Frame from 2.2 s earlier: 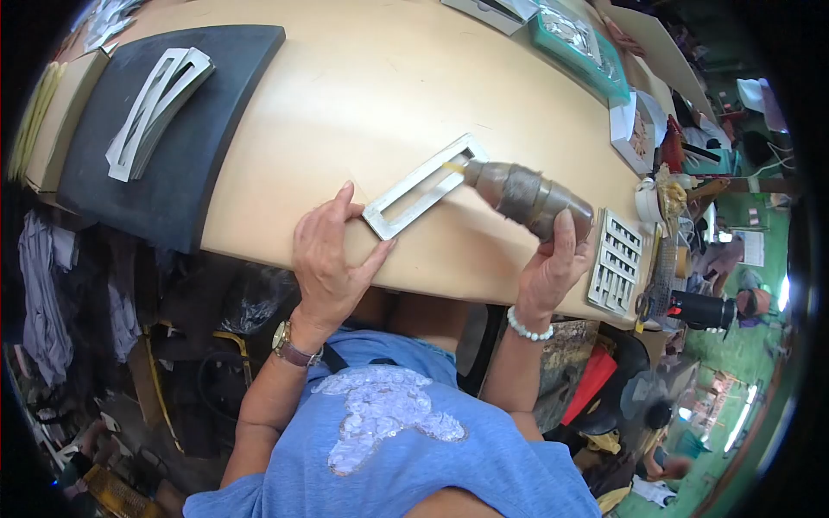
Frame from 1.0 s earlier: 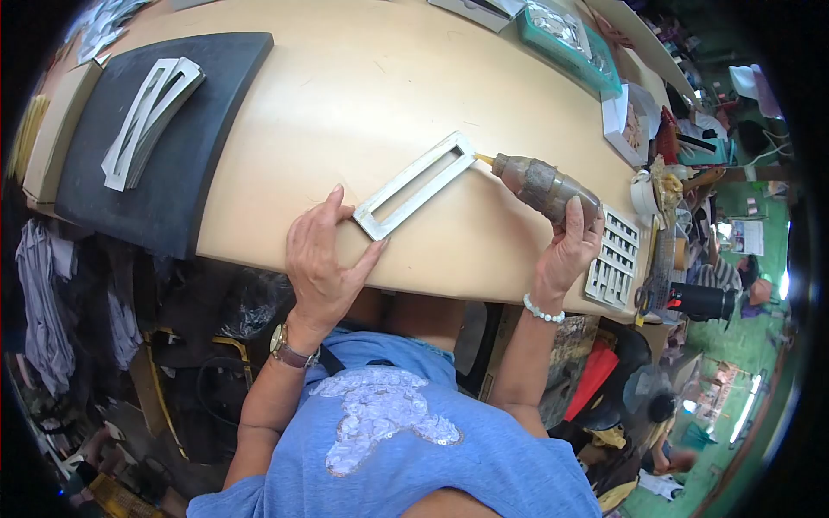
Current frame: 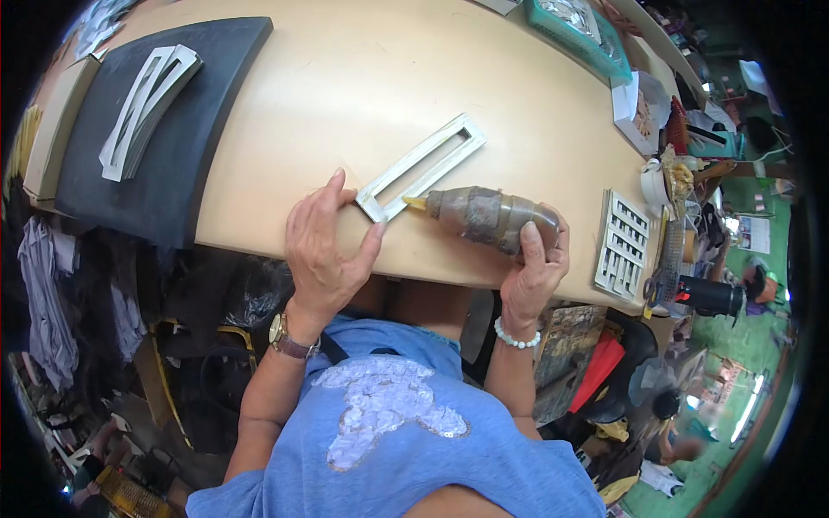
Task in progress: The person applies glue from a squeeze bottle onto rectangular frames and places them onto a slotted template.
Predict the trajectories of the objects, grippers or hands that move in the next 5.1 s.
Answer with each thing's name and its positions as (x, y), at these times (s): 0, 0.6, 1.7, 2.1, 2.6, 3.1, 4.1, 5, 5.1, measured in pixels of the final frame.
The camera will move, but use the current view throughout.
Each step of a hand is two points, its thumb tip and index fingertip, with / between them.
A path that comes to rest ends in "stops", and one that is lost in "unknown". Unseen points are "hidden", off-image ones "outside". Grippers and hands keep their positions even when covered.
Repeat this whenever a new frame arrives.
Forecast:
brown glue squeeze bottle: (492, 218) (550, 129) (540, 122) (540, 122) (540, 122) (540, 122) (540, 122) (547, 151) (547, 149)
pale rectangular slotted frame: (421, 168) (421, 168) (438, 164) (655, 225) (620, 281) (613, 289) (617, 284) stops
left hand: (373, 224)/(340, 169) (357, 213)/(333, 166) (363, 214)/(341, 166) (366, 220)/(349, 169) (366, 221)/(355, 176) (360, 220)/(352, 181) (379, 235)/(352, 181) (380, 229)/(338, 171) (379, 229)/(337, 171)
right hand: (525, 225)/(541, 206) (567, 156)/(566, 152) (515, 115)/(514, 112) (700, 254)/(696, 246) (659, 290)/(655, 288) (652, 295)/(648, 295) (535, 149)/(580, 129) (566, 161)/(592, 146) (567, 159)/(591, 144)

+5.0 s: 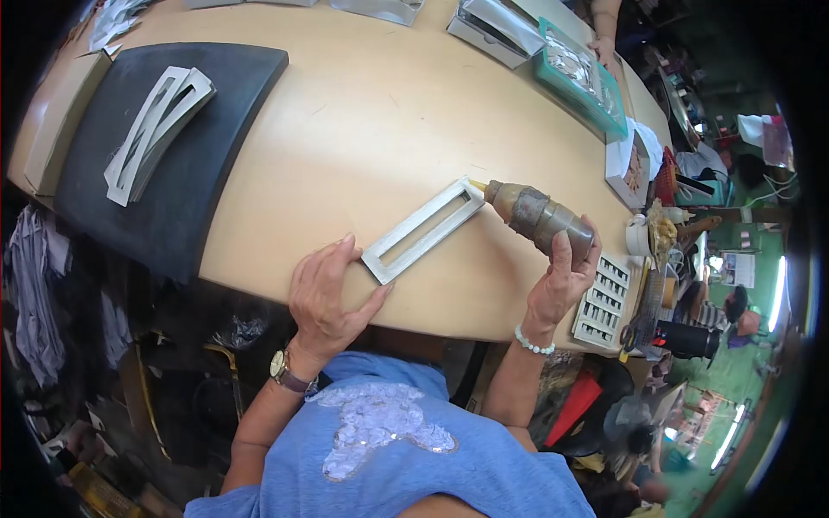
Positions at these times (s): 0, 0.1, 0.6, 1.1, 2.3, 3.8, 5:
brown glue squeeze bottle: (540, 219) (541, 217) (538, 216) (535, 217) (545, 248) (470, 290) (533, 165)
right hand: (557, 233)/(583, 216) (558, 231)/(582, 214) (553, 226)/(578, 212) (553, 227)/(574, 213) (582, 269)/(580, 250) (516, 285)/(512, 256) (485, 196)/(477, 184)

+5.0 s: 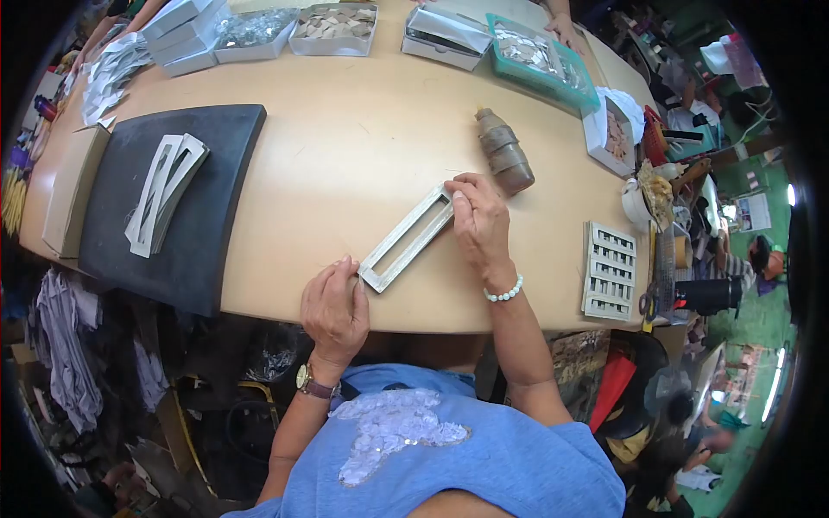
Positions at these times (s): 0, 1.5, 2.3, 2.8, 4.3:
brown glue squeeze bottle: (504, 153) (504, 153) (504, 153) (504, 153) (511, 201)
pale rectangular slotted frame: (411, 236) (647, 275) (630, 275) stops
left hand: (352, 284)/(344, 255) (357, 285)/(345, 256) (356, 284)/(347, 256) (363, 288)/(347, 258) (376, 291)/(342, 255)
right hand: (459, 195)/(451, 186) (648, 319)/(655, 313) (641, 325)/(641, 322) (567, 200)/(589, 190) (536, 199)/(547, 193)

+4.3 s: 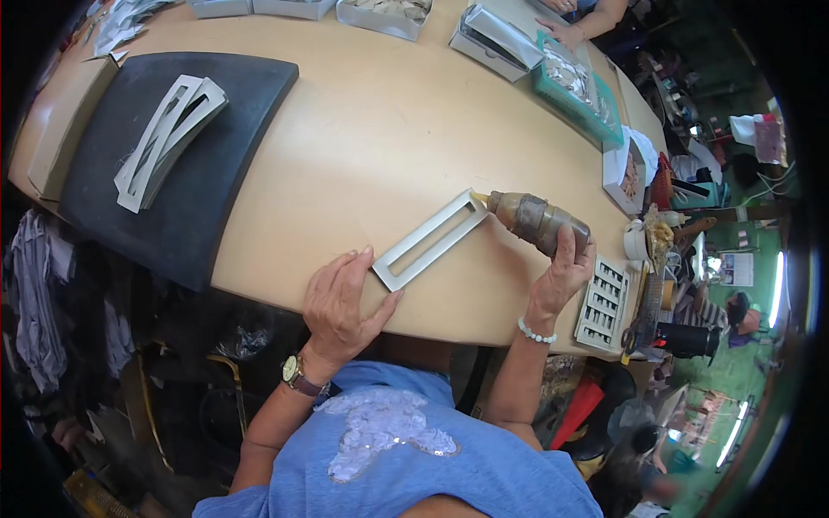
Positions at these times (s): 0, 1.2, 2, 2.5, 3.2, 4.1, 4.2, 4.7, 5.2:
brown glue squeeze bottle: (539, 223) (498, 278) (544, 245) (501, 277) (530, 166) (520, 162) stops
pale rectangular slotted frame: (430, 240) (430, 240) (430, 240) (430, 240) (430, 240) (472, 253) (534, 254) (617, 309) (610, 305)
left hand: (390, 290)/(366, 247) (390, 289)/(363, 244) (389, 288)/(367, 245) (384, 286)/(365, 244) (379, 281)/(366, 244) (379, 282)/(366, 247) (377, 283)/(367, 247) stops
right hand: (565, 226)/(572, 222) (541, 273)/(535, 257) (572, 250)/(574, 243) (528, 278)/(538, 267) (549, 184)/(548, 184) (548, 247)/(545, 237) (598, 274)/(595, 268) (614, 347)/(618, 342) (613, 342)/(615, 338)

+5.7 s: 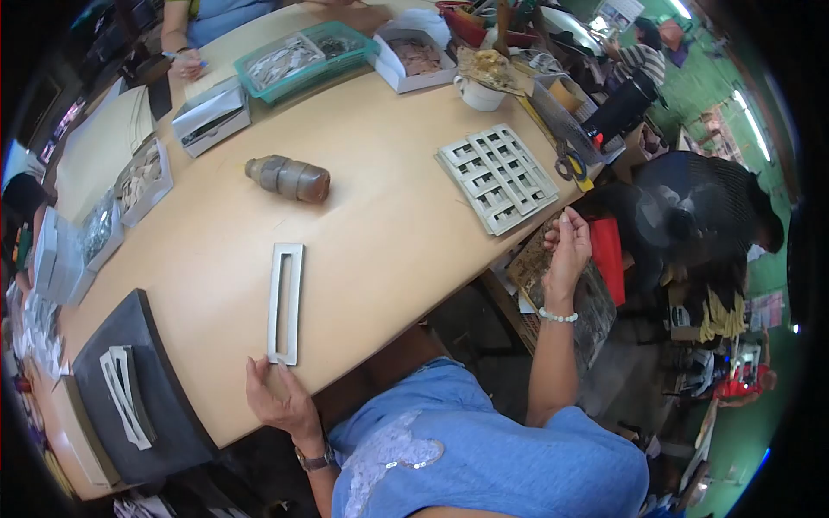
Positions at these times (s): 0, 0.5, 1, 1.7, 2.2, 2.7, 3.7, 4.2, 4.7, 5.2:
brown glue squeeze bottle: (290, 179) (286, 175) (324, 208) (322, 217) (312, 307) (348, 228) (337, 325) (305, 170) (308, 176) (308, 176)
pale rectangular slotted frame: (285, 303) (285, 303) (285, 303) (285, 303) (285, 303) (285, 303) (285, 303) (285, 303) (285, 302) (308, 275)
left hand: (277, 369)/(247, 359) (293, 364)/(242, 360) (291, 365)/(242, 361) (289, 365)/(242, 362) (291, 365)/(235, 365) (291, 364)/(229, 368) (269, 372)/(235, 363) (278, 366)/(237, 361) stops
right hand: (564, 215)/(563, 210) (290, 201)/(308, 155) (337, 205)/(346, 173) (330, 208)/(342, 187) (318, 296)/(324, 270) (370, 209)/(368, 199) (350, 311)/(349, 279) (318, 179)/(331, 168) (283, 252)/(277, 238) (343, 213)/(339, 215)

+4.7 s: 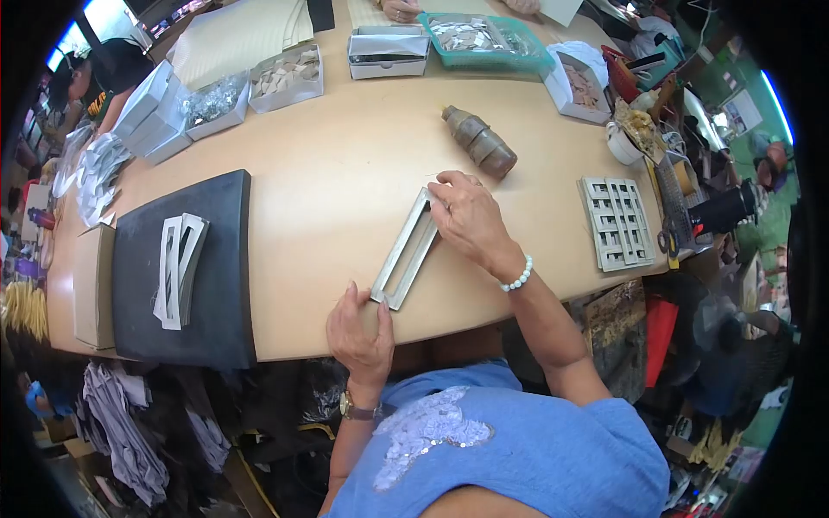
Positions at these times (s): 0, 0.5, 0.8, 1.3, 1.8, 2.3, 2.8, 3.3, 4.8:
brown glue squeeze bottle: (481, 142) (481, 142) (481, 142) (481, 142) (481, 142) (474, 144) (502, 188) (488, 193) (513, 209)
pale rectangular slotted frame: (408, 247) (460, 231) (608, 211) (606, 221) (600, 227) stops
right hand: (436, 201)/(433, 186) (526, 193)/(519, 192) (639, 254)/(642, 240) (626, 259)/(628, 250) (630, 260)/(642, 257) (473, 168)/(500, 137) (529, 193)/(543, 168) (513, 189)/(527, 176) (541, 204)/(550, 190)

